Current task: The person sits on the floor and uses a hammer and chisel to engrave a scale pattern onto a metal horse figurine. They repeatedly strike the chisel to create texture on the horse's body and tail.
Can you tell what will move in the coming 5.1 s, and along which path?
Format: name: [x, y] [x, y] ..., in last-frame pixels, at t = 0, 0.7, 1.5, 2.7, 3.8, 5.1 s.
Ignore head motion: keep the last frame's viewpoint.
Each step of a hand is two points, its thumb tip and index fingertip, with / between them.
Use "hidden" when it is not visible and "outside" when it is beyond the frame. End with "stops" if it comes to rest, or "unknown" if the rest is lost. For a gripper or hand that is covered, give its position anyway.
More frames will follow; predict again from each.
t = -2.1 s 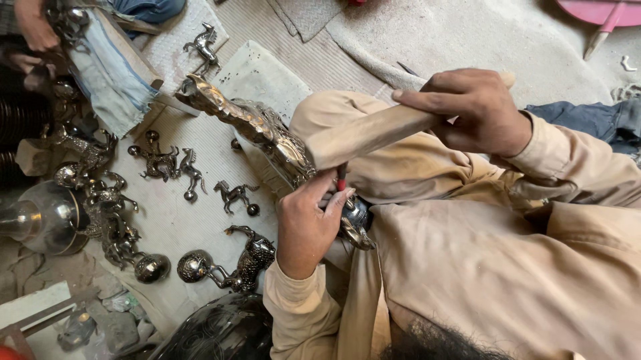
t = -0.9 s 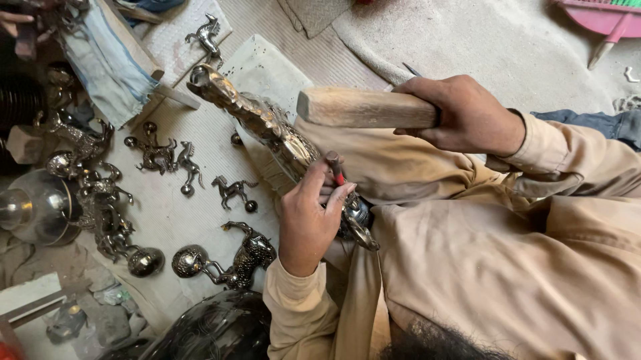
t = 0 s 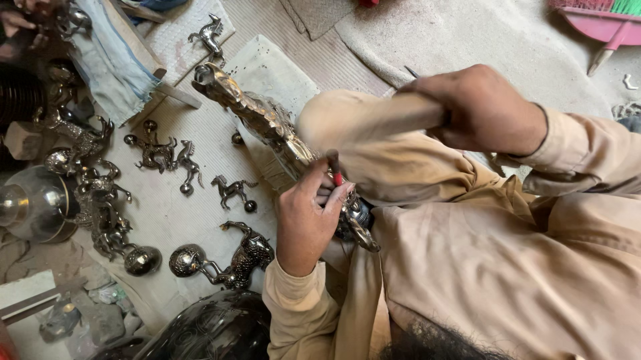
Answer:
wooden mallet stick: [406, 112] [401, 108] [388, 105] [399, 97] [388, 92] [386, 89]
small chisel with red band: [338, 177] [335, 177] [329, 178] [324, 182] stops
left hand: [350, 184]/[335, 158] [346, 185]/[335, 160] [340, 184]/[329, 162] [333, 187]/[322, 170] [330, 187]/[319, 175] [330, 191]/[322, 178]
right hand: [428, 125]/[408, 97] [428, 121]/[392, 88] [423, 114]/[380, 89] [419, 99]/[368, 81] [397, 84]/[350, 73] [398, 83]/[349, 64]

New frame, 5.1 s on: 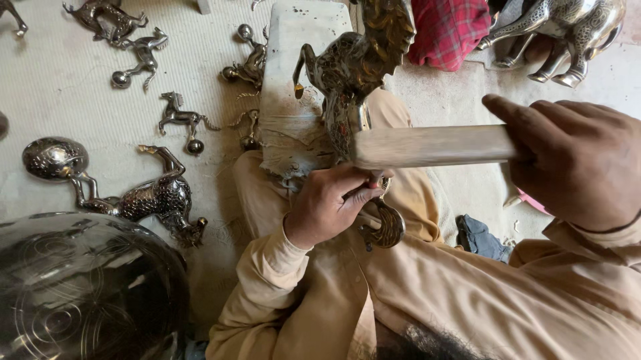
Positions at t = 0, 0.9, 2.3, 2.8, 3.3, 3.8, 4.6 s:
wooden mallet stick: [496, 143] [499, 155] [431, 53] [348, 10] [345, 50] [416, 74] [424, 94]
small chisel with red band: [375, 180] hidden [301, 161] [263, 148] [253, 146] [250, 152] [244, 161]
large metal horse figurine with golden mane on a ball: [349, 112] [349, 112] [336, 130] [306, 122] [300, 124] [344, 124] [357, 118]
left hand: [380, 189]/[382, 174] [378, 194]/[385, 180] [309, 166]/[319, 171] [282, 164]/[292, 159] [283, 173]/[287, 160] [302, 155]/[300, 140] [252, 165]/[249, 156]
right hand: [504, 144]/[489, 105] [503, 140]/[492, 111] [408, 107]/[417, 78] [343, 32]/[334, 6] [338, 63]/[328, 47] [403, 80]/[402, 74] [412, 98]/[411, 96]

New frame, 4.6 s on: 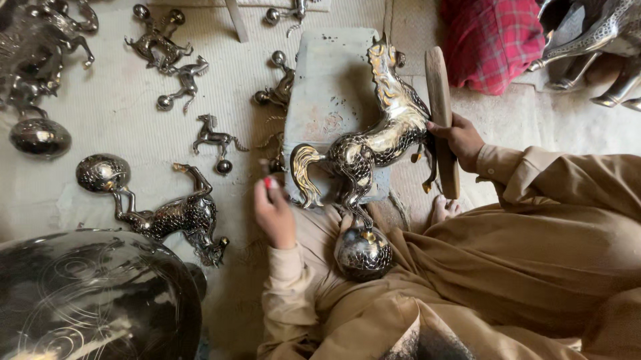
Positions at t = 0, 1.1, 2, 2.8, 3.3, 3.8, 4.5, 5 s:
wooden mallet stick: [443, 122] [420, 56] [429, 76] [439, 73] [431, 70] [433, 75] [445, 76] [431, 73]
small chisel with red band: [267, 182] [331, 107] [338, 112] [339, 114] [336, 117] [335, 117] [338, 117] [338, 123]
left hand: [274, 185]/[272, 178] [341, 123]/[339, 96] [348, 128]/[348, 107] [348, 129]/[348, 113] [345, 132]/[343, 115] [345, 132]/[342, 115] [347, 133]/[342, 119] [346, 138]/[340, 127]
right hand: [430, 127]/[430, 125] [423, 97]/[421, 49] [442, 80]/[413, 50] [443, 79]/[417, 51] [444, 79]/[416, 53] [447, 83]/[414, 51] [449, 82]/[416, 57] [447, 83]/[414, 57]

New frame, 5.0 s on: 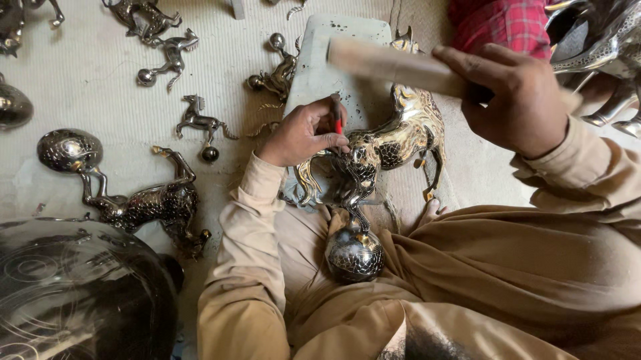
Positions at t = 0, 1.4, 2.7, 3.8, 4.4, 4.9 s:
wooden mallet stick: [453, 79] [450, 76] [469, 88] [460, 90] stops
small chisel with red band: [339, 122] [335, 123] [342, 130] [342, 137] stops
left hand: [347, 141]/[341, 127] [346, 142]/[337, 128] [348, 147]/[342, 132] [350, 154]/[343, 140] stops
right hand: [469, 93]/[437, 59] [469, 92]/[442, 48] [472, 91]/[433, 69] [474, 99]/[440, 65] [470, 95]/[436, 74] [473, 96]/[446, 71]

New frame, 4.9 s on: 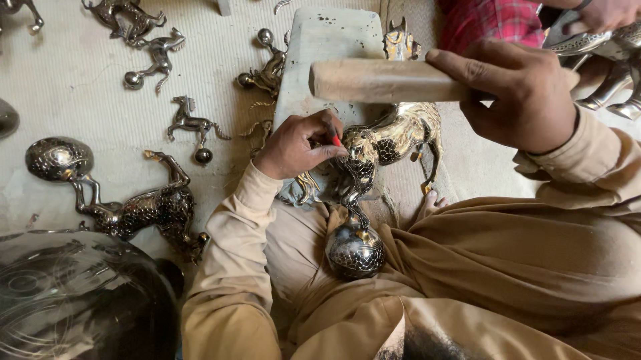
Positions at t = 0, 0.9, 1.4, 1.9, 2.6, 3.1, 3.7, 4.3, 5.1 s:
wooden mallet stick: [443, 81] [438, 90] [436, 91] [431, 63] [426, 56] [427, 67] [430, 79] [433, 84] [440, 70]
small chisel with red band: [335, 139] [336, 143] [338, 150] [310, 122] [271, 141] [291, 115] [328, 107] [334, 110] [337, 107]
large metal horse figurine with golden mane on a ball: [385, 144] [385, 144] [385, 144] [385, 144] [364, 145] [370, 143] stops
left hand: [344, 154]/[332, 139] [345, 157]/[336, 142] [346, 162]/[342, 148] [323, 129]/[317, 123] [286, 143]/[281, 135] [306, 122]/[302, 113] [336, 129]/[339, 99] [340, 131]/[346, 103] [341, 128]/[347, 102]
right hand: [460, 87]/[432, 65] [463, 95]/[424, 67] [456, 91]/[420, 76] [451, 77]/[423, 29] [426, 90]/[417, 39] [421, 102]/[420, 74] [424, 117]/[422, 73] [441, 105]/[431, 57] [453, 91]/[435, 51]

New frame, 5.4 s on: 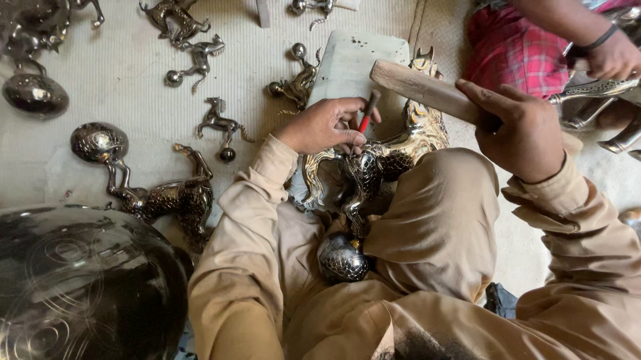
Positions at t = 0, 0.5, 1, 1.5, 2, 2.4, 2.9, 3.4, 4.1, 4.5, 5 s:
wooden mallet stick: [469, 107] [469, 92] [474, 104] [470, 92] [467, 96] [461, 95] [471, 114] [463, 110] [464, 119] [482, 120] [485, 130]
small chisel with red band: [366, 121] [360, 118] [354, 119] [350, 122] [351, 127] [353, 129] [353, 137] [353, 133] [355, 138] [357, 139] [357, 147]
left hand: [366, 142]/[376, 119] [362, 138]/[370, 116] [361, 138]/[357, 124] [357, 141]/[356, 126] [358, 145]/[352, 131] [358, 149]/[354, 134] [361, 155]/[354, 143] [362, 152]/[354, 138] [364, 156]/[357, 141] [366, 159]/[358, 144] [363, 162]/[358, 148]
right hand: [479, 117]/[458, 80] [487, 107]/[466, 71] [481, 110]/[460, 69] [476, 103]/[448, 67] [476, 97]/[449, 63] [476, 101]/[447, 69] [477, 112]/[447, 81] [479, 115]/[450, 85] [481, 124]/[453, 93] [490, 124]/[455, 93] [484, 128]/[454, 102]

